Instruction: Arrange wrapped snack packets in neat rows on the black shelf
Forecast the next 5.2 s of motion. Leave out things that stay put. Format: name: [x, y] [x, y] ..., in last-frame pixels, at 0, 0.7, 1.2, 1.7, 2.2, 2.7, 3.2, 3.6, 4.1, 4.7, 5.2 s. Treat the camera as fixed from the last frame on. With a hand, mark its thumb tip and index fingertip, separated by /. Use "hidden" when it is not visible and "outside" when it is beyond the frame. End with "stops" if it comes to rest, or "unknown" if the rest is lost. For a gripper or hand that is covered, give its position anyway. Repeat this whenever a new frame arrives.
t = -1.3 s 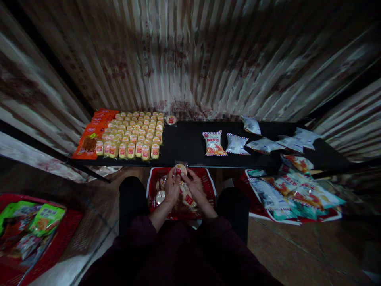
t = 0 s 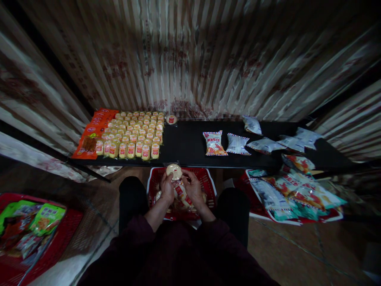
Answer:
round wrapped cake with red label: [174, 172] [179, 166] [183, 168] [182, 166] [181, 161] [181, 153] [180, 144] [179, 140] [177, 135] [176, 130] [175, 127]
left hand: [176, 174]/[173, 169] [178, 172]/[181, 167] [182, 177]/[179, 166] [177, 174]/[174, 164] [175, 168]/[174, 162] [173, 160]/[174, 154] [172, 153]/[175, 146] [172, 150]/[174, 143] [173, 145]/[173, 138] [174, 141]/[174, 134] [173, 137]/[173, 130]
right hand: [183, 176]/[181, 171] [183, 175]/[179, 169] [186, 173]/[183, 173] [187, 171]/[186, 167] [186, 167]/[185, 162] [186, 159]/[186, 155] [184, 150]/[185, 146] [183, 146]/[184, 143] [182, 141]/[182, 138] [181, 135]/[181, 133] [180, 131]/[181, 128]

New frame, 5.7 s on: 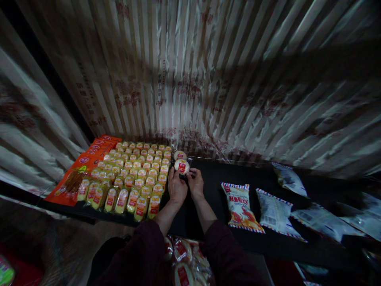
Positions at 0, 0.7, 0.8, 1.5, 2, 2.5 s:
right hand: [188, 173]/[190, 170] [186, 168]/[187, 166] [186, 168]/[187, 165] [184, 166]/[186, 160] stops

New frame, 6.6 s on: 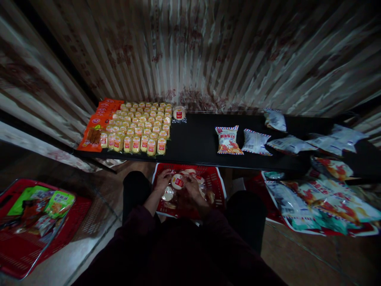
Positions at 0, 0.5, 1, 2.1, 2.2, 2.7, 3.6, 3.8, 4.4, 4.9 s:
round wrapped cake with red label: [177, 181] [179, 183] [181, 182] [186, 176] [187, 176] [187, 175] [185, 167] [182, 165] stops
left hand: [173, 176]/[172, 170] [175, 182]/[173, 180] [176, 178]/[174, 177] [179, 170]/[179, 169] [180, 170]/[180, 169] [178, 171]/[175, 167] [181, 169]/[184, 166] [184, 169]/[184, 166] [180, 164]/[181, 162] [181, 163]/[180, 162]
right hand: [182, 177]/[182, 177] [184, 180]/[185, 181] [186, 183]/[185, 183] [192, 179]/[193, 177] [193, 178]/[193, 177] [194, 178]/[195, 176] [186, 176]/[186, 166] [183, 177]/[183, 166] [191, 173]/[190, 163] [191, 172]/[188, 163]

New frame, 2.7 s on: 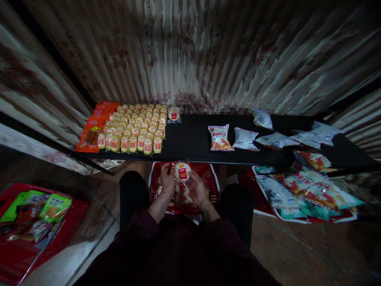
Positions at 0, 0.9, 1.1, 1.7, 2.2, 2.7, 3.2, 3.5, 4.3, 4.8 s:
round wrapped cake with red label: [182, 171] [179, 163] [176, 161] [177, 162] [177, 160] [178, 158] [183, 157] [184, 157] [181, 148] [181, 142]
left hand: [174, 168]/[171, 165] [175, 165]/[178, 162] [178, 165]/[178, 162] [174, 160]/[175, 159] [175, 160]/[175, 159] [172, 157]/[177, 155] [179, 163]/[175, 154] [179, 164]/[178, 157] [172, 154]/[172, 147] [172, 150]/[174, 143]
right hand: [189, 173]/[190, 171] [180, 172]/[180, 163] [177, 173]/[178, 162] [185, 168]/[184, 160] [185, 167]/[182, 159] [181, 166]/[180, 156] [185, 162]/[183, 158] [187, 162]/[190, 154] [186, 152]/[187, 147] [186, 146]/[186, 142]

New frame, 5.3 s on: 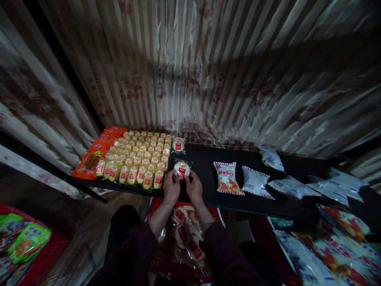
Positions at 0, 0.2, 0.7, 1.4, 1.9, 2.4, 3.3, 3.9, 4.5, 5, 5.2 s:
round wrapped cake with red label: [182, 170] [182, 167] [181, 161] [181, 156] [180, 151] stops
left hand: [175, 179]/[175, 171] [175, 177]/[177, 170] [177, 171]/[178, 164] [179, 163]/[179, 157] [181, 157]/[178, 152] [181, 155]/[179, 151] [181, 156]/[179, 152] [181, 156]/[179, 152] [181, 157]/[180, 152] [184, 166]/[185, 163] [184, 172]/[187, 170]
right hand: [187, 176]/[187, 170] [186, 174]/[187, 168] [186, 168]/[188, 162] [185, 162]/[188, 156] [184, 157]/[188, 150] [183, 156]/[185, 150] [183, 156]/[184, 150] [183, 156]/[184, 150] [184, 157]/[185, 150] [186, 165]/[185, 160] [186, 171]/[184, 165]

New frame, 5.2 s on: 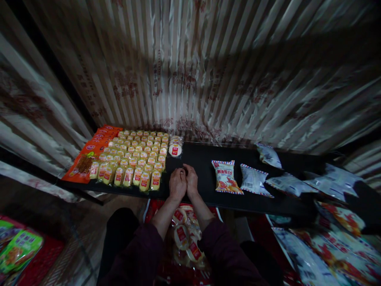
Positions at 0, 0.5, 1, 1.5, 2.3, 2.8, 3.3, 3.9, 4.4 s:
left hand: [182, 172]/[185, 170] [178, 181]/[182, 178] [176, 203]/[181, 196] [177, 225]/[182, 216] [173, 245]/[174, 237] [174, 250]/[176, 238] [172, 242]/[172, 233] [173, 242]/[169, 239] [173, 243]/[170, 233]
right hand: [184, 171]/[182, 165] [182, 179]/[179, 173] [181, 199]/[176, 191] [179, 220]/[172, 210] [181, 238]/[181, 226] [182, 247]/[181, 231] [187, 243]/[184, 233] [183, 241]/[182, 232] [184, 245]/[186, 235]

